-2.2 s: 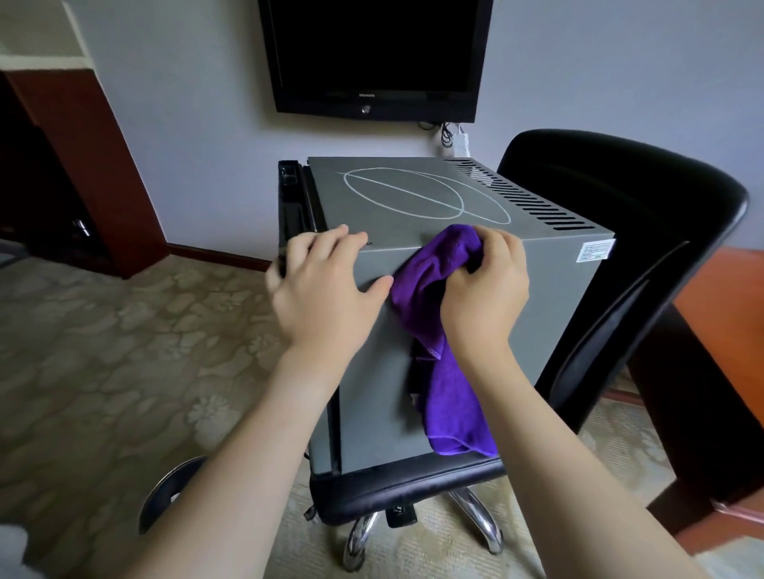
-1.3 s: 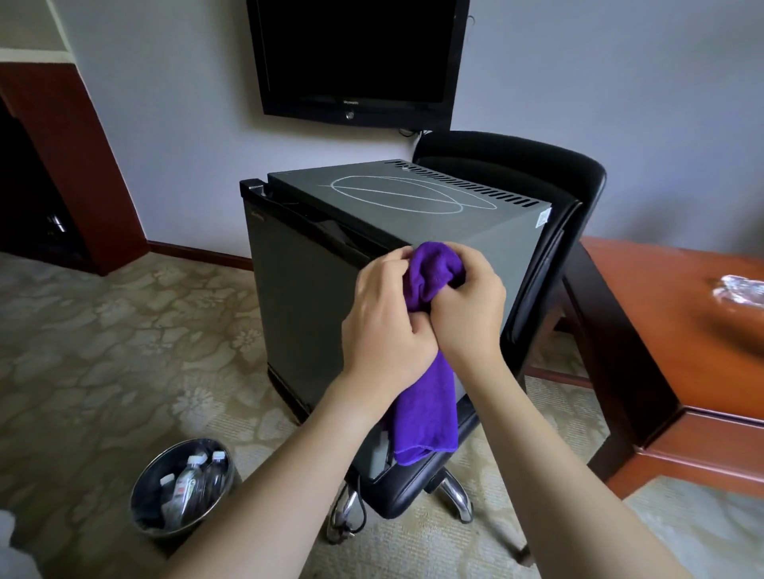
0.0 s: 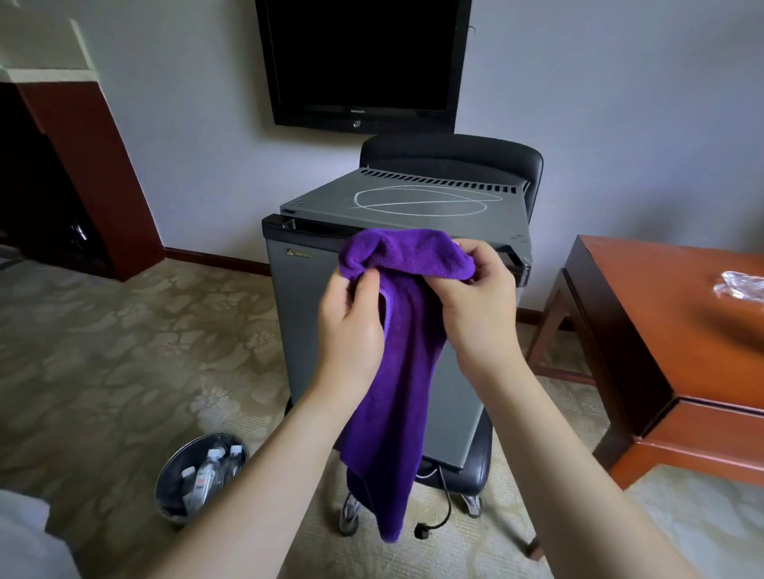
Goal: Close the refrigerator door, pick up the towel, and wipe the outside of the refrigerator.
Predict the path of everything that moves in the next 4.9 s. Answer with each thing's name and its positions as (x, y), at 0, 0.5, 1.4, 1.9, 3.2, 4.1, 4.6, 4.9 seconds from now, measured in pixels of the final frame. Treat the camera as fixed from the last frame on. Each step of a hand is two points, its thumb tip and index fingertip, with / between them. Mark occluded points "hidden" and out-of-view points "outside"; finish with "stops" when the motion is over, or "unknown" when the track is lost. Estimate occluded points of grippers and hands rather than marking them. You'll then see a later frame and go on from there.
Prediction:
purple towel: (400, 352) (354, 220) (268, 109) (321, 189) (344, 204) (335, 219) stops
left hand: (370, 269)/(387, 266) (323, 196)/(336, 190) (247, 72)/(242, 74) (308, 150)/(314, 162) (324, 209)/(316, 209) (328, 187)/(320, 190) (329, 175)/(314, 190) (329, 175)/(313, 193)
right hand: (419, 264)/(434, 256) (370, 194)/(374, 180) (306, 67)/(304, 54) (345, 149)/(356, 137) (339, 207)/(352, 206) (339, 195)/(354, 187) (340, 186)/(357, 182) (344, 187)/(356, 179)

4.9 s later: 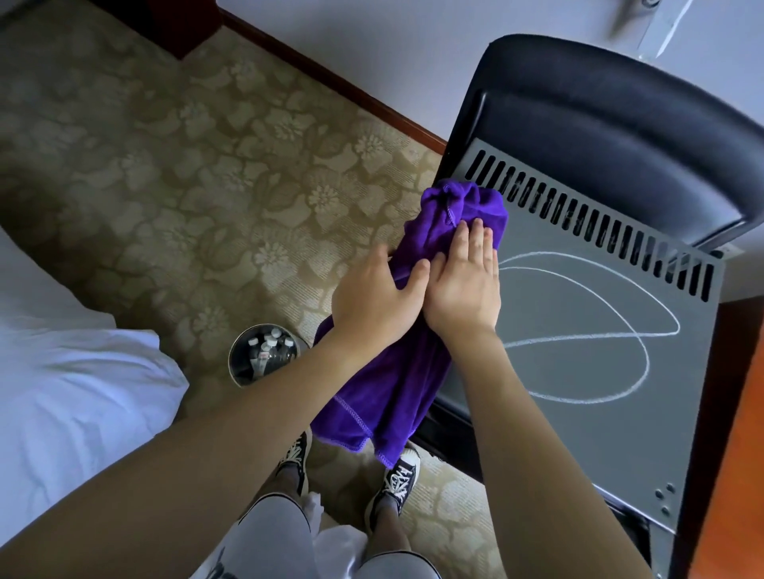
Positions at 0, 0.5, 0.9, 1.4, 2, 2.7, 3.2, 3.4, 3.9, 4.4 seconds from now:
purple towel: (406, 328) (435, 302) (453, 254) (443, 267) (442, 316) (447, 382) (445, 406) (443, 416) (452, 425) (449, 401)
left hand: (423, 258)/(395, 252) (443, 249)/(411, 232) (442, 258)/(403, 237) (435, 267)/(403, 244) (434, 304)/(410, 275) (446, 402)/(439, 360) (478, 363)/(451, 343) (485, 356)/(434, 318) (465, 357)/(444, 305) (468, 343)/(434, 295)
right hand: (443, 252)/(470, 220) (469, 214)/(484, 175) (482, 180)/(504, 156) (442, 184)/(479, 155) (430, 247)/(464, 210) (442, 330)/(478, 288) (449, 359)/(482, 316) (445, 360)/(483, 317) (439, 396)/(475, 343) (426, 368)/(470, 309)

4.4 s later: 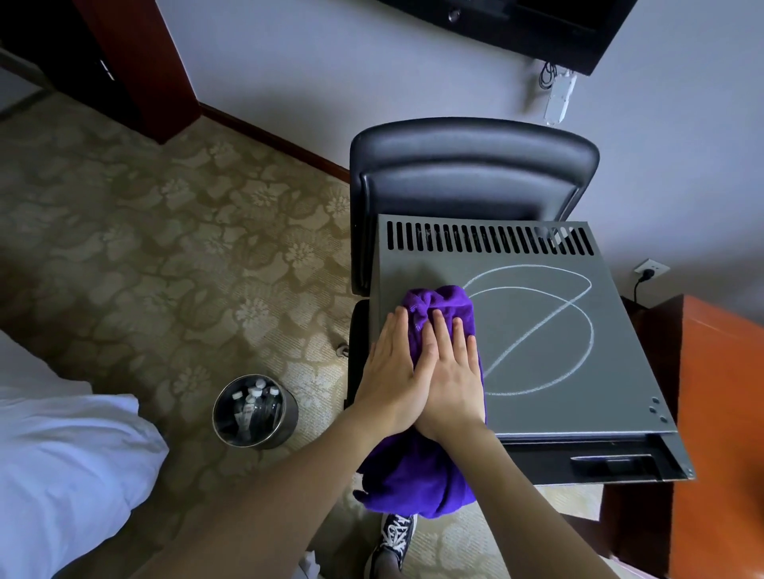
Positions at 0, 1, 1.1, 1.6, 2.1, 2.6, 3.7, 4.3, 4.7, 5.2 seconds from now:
purple towel: (424, 394) (427, 318) (426, 308) (428, 304) (434, 354) (434, 390) (434, 408) (445, 379) (456, 338) (453, 294)
left hand: (432, 338)/(402, 306) (437, 343)/(399, 288) (440, 348)/(398, 289) (427, 346)/(393, 292) (427, 347)/(392, 300) (422, 351)/(399, 309) (414, 350)/(403, 302) (406, 344)/(403, 293) (413, 349)/(403, 299) (424, 347)/(403, 304)
right hand: (402, 368)/(432, 315) (399, 247)/(418, 215) (404, 236)/(422, 206) (409, 241)/(426, 211) (416, 296)/(434, 259) (430, 352)/(445, 311) (431, 375)/(458, 333) (440, 305)/(467, 271) (452, 263)/(475, 235) (454, 228)/(475, 208)

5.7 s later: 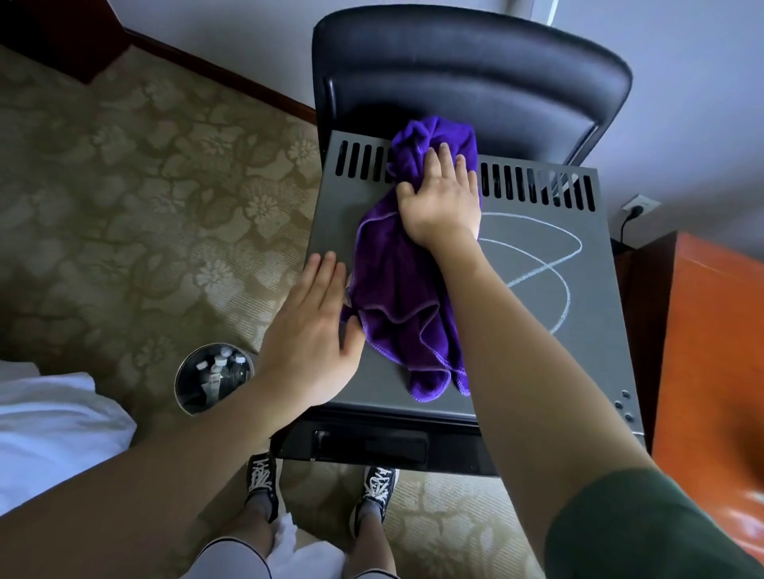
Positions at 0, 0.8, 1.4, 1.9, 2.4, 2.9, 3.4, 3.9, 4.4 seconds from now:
purple towel: (414, 260) (405, 363) (408, 395) (411, 391) (429, 367) (452, 290) (452, 258) (456, 297) (469, 349)
left hand: (355, 313)/(336, 264) (347, 313)/(340, 266) (382, 350)/(375, 296) (385, 353)/(376, 299) (383, 347)/(374, 299) (383, 349)/(374, 297) (386, 347)/(377, 297) (395, 345)/(378, 287) (443, 363)/(430, 297)
right hand: (407, 182)/(436, 148) (396, 321)/(435, 268) (403, 381)/(437, 321) (409, 365)/(445, 306) (426, 288)/(458, 240) (442, 202)/(468, 166) (444, 173)/(466, 141) (453, 219)/(479, 178) (453, 277)/(477, 229)

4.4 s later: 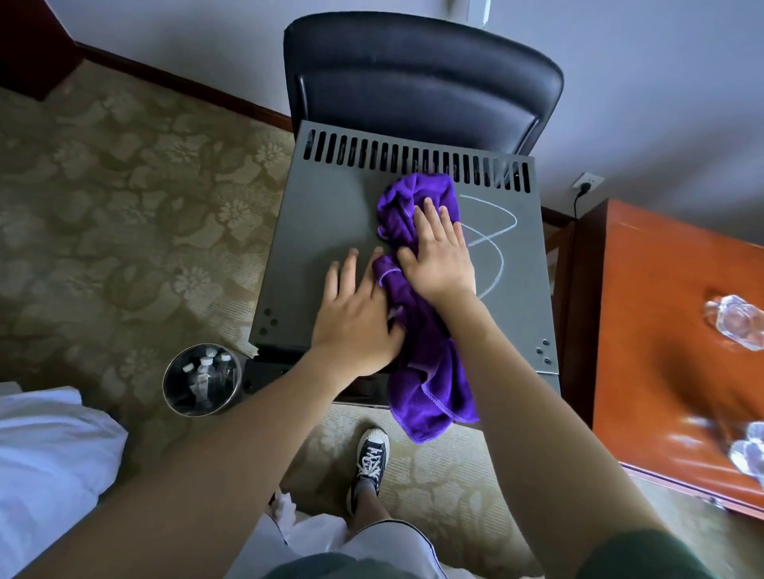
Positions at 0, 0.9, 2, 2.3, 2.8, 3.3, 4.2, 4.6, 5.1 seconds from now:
purple towel: (424, 308) (421, 354) (445, 270) (445, 241) (447, 237) (445, 281) (437, 349) (441, 356) (447, 341)
left hand: (398, 316)/(386, 265) (393, 303)/(383, 250) (399, 296)/(385, 250) (399, 298)/(385, 252) (398, 302)/(384, 258) (390, 305)/(380, 257) (390, 297)/(379, 252) (392, 299)/(380, 254) (392, 302)/(381, 258)
right hand: (404, 247)/(421, 205) (414, 352)/(440, 310) (432, 189)/(451, 158) (434, 161)/(450, 135) (436, 159)/(452, 134) (436, 211)/(455, 177) (430, 343)/(453, 300) (432, 367)/(456, 322) (446, 306)/(471, 267)

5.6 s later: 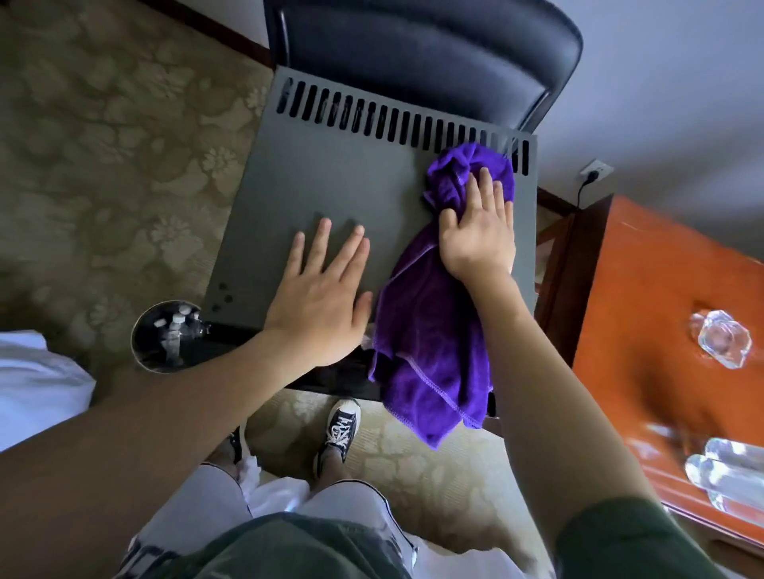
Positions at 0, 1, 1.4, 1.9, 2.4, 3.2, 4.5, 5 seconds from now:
purple towel: (444, 296) (465, 227) (460, 248) (440, 316) (427, 352) (425, 364) (482, 251) (475, 277)
left hand: (368, 290)/(359, 237) (365, 294)/(357, 244) (359, 289)/(350, 236) (381, 286)/(360, 227) (382, 286)/(377, 230) (384, 286)/(377, 229) (396, 287)/(383, 234) (393, 287)/(380, 232)
right hand: (449, 208)/(475, 172) (464, 145)/(489, 113) (464, 175)/(492, 141) (447, 243)/(482, 205) (425, 308)/(467, 267) (431, 335)/(479, 300) (500, 162)/(529, 137) (487, 209)/(525, 179)

